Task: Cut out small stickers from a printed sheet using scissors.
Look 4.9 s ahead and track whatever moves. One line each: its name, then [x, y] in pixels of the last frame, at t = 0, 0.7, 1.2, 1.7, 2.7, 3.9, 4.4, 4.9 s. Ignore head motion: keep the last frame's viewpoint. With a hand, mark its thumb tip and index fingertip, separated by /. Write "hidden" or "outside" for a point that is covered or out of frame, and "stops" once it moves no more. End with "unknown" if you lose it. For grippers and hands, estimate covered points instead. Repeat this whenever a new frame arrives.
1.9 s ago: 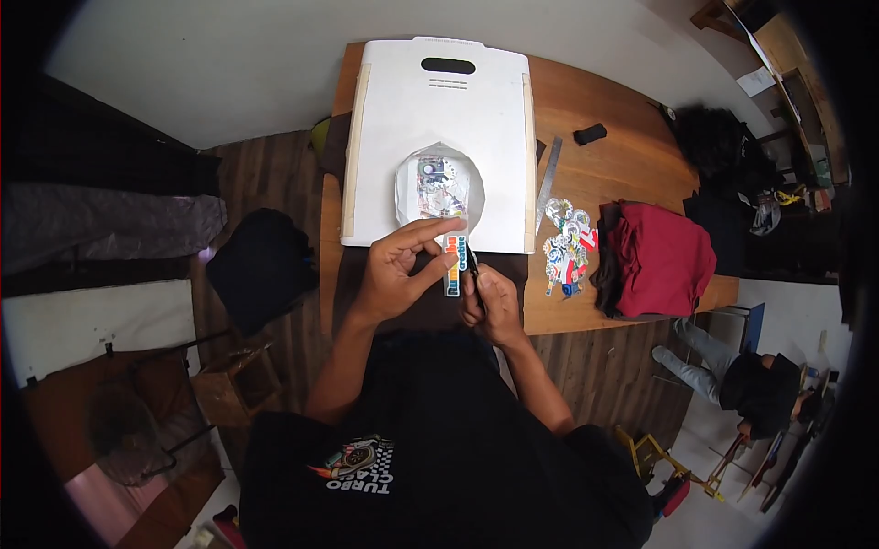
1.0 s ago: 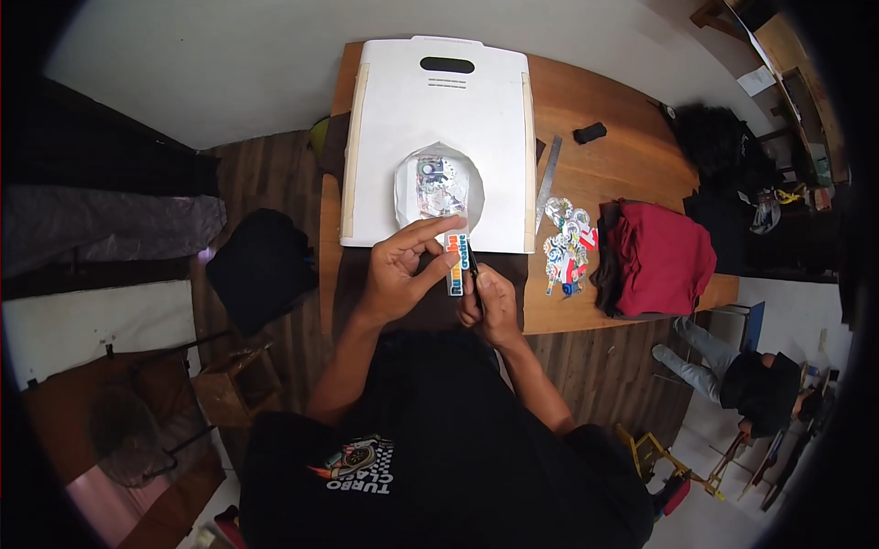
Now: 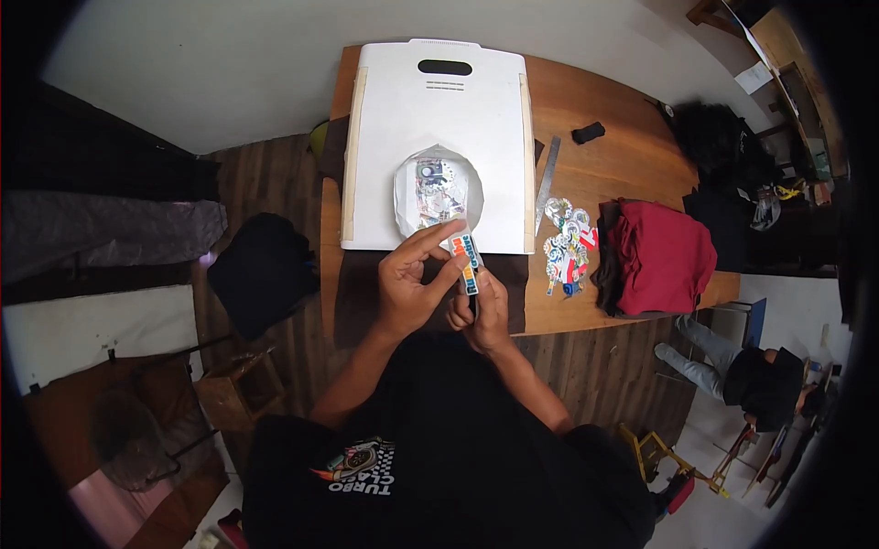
small black scissors: [474, 301] [473, 302] [477, 301] [479, 281] [479, 277] [482, 283] [485, 270] [482, 276]
left hand: [457, 258]/[452, 216] [456, 260]/[453, 220] [460, 259]/[458, 218] [461, 264]/[462, 222] [461, 265]/[463, 223] [462, 270]/[464, 229] [464, 260]/[465, 216] [459, 264]/[461, 221]

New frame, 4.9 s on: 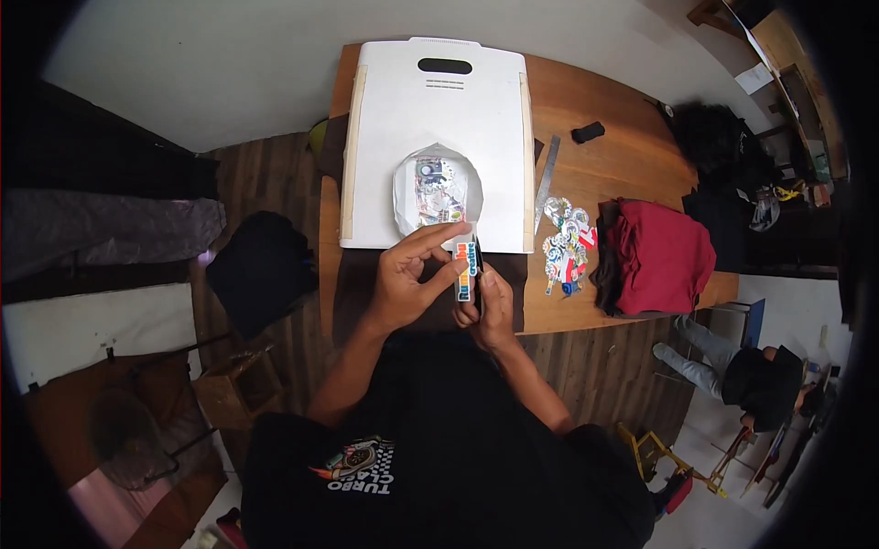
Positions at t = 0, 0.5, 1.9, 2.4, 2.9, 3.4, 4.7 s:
colorful lettered sticker: [464, 266] [467, 270] [443, 252] [420, 231] [412, 233] [433, 240] [424, 231]
small black scissors: [478, 272] [479, 273] [452, 244] [502, 233] [513, 204] [473, 216] [486, 232]
left hand: [456, 260]/[457, 217] [461, 265]/[463, 221] [438, 244]/[436, 212] [417, 221]/[410, 190] [408, 224]/[404, 194] [422, 236]/[425, 212] [415, 243]/[408, 206]
right hand: [486, 266]/[460, 278] [485, 264]/[461, 278] [454, 238]/[439, 253] [506, 223]/[480, 222] [498, 201]/[481, 195] [445, 222]/[443, 228] [454, 227]/[455, 231]

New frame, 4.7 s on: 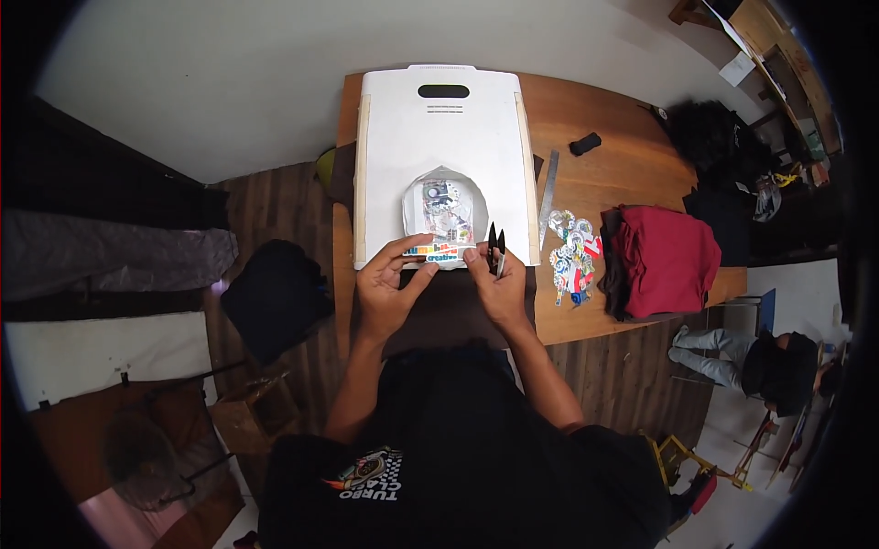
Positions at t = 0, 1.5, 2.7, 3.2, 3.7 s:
small black scissors: [496, 250] [496, 247] [466, 285] stops
right hand: [464, 247]/[465, 251] [480, 250]/[468, 248] [469, 287]/[444, 289] [464, 288]/[446, 297] [468, 287]/[447, 298]

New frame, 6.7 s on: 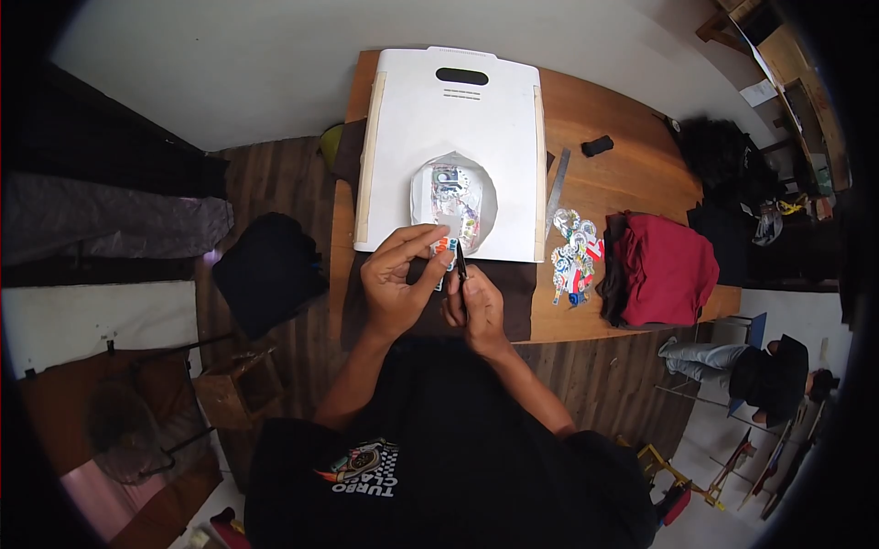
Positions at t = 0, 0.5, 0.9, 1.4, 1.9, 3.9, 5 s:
colorful lettered sticker: [445, 254] [446, 253] [446, 255] [445, 256] [440, 253] [426, 251] [444, 245]

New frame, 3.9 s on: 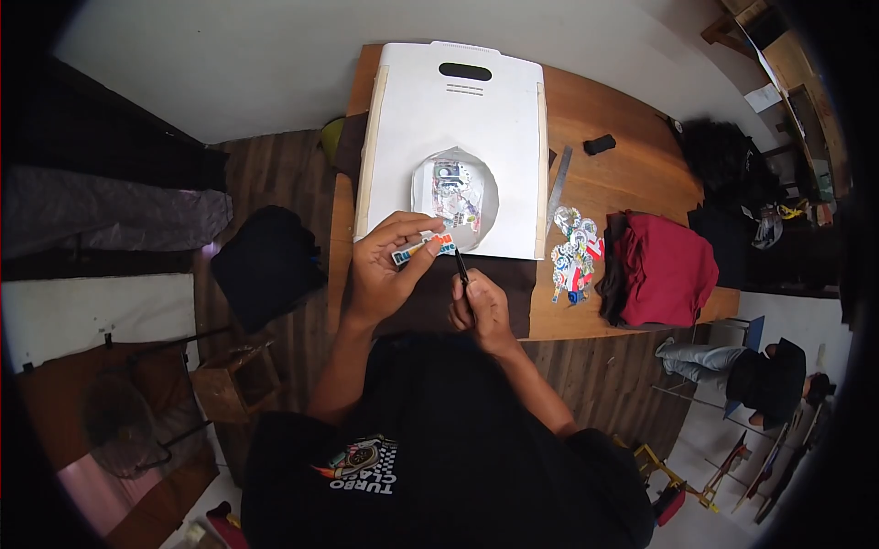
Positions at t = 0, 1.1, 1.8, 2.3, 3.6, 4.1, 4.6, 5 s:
colorful lettered sticker: [426, 247] [443, 241] [449, 239] [449, 240] [431, 239] stops

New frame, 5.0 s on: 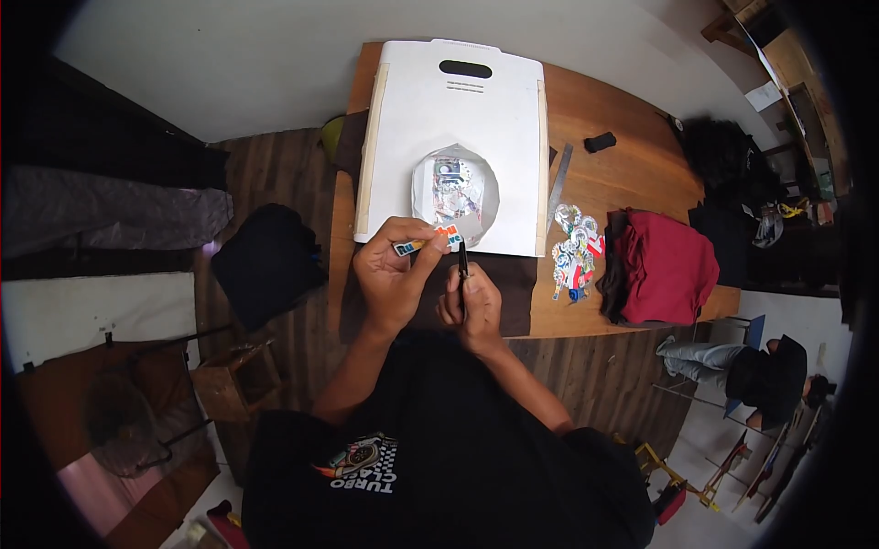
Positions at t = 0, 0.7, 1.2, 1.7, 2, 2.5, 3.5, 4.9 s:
left hand: [433, 237]/[427, 226] [433, 236]/[427, 227] [434, 236]/[430, 226] [435, 235]/[430, 224] [436, 237]/[431, 225] [433, 233]/[411, 199] [439, 239]/[430, 211] [441, 240]/[434, 209]

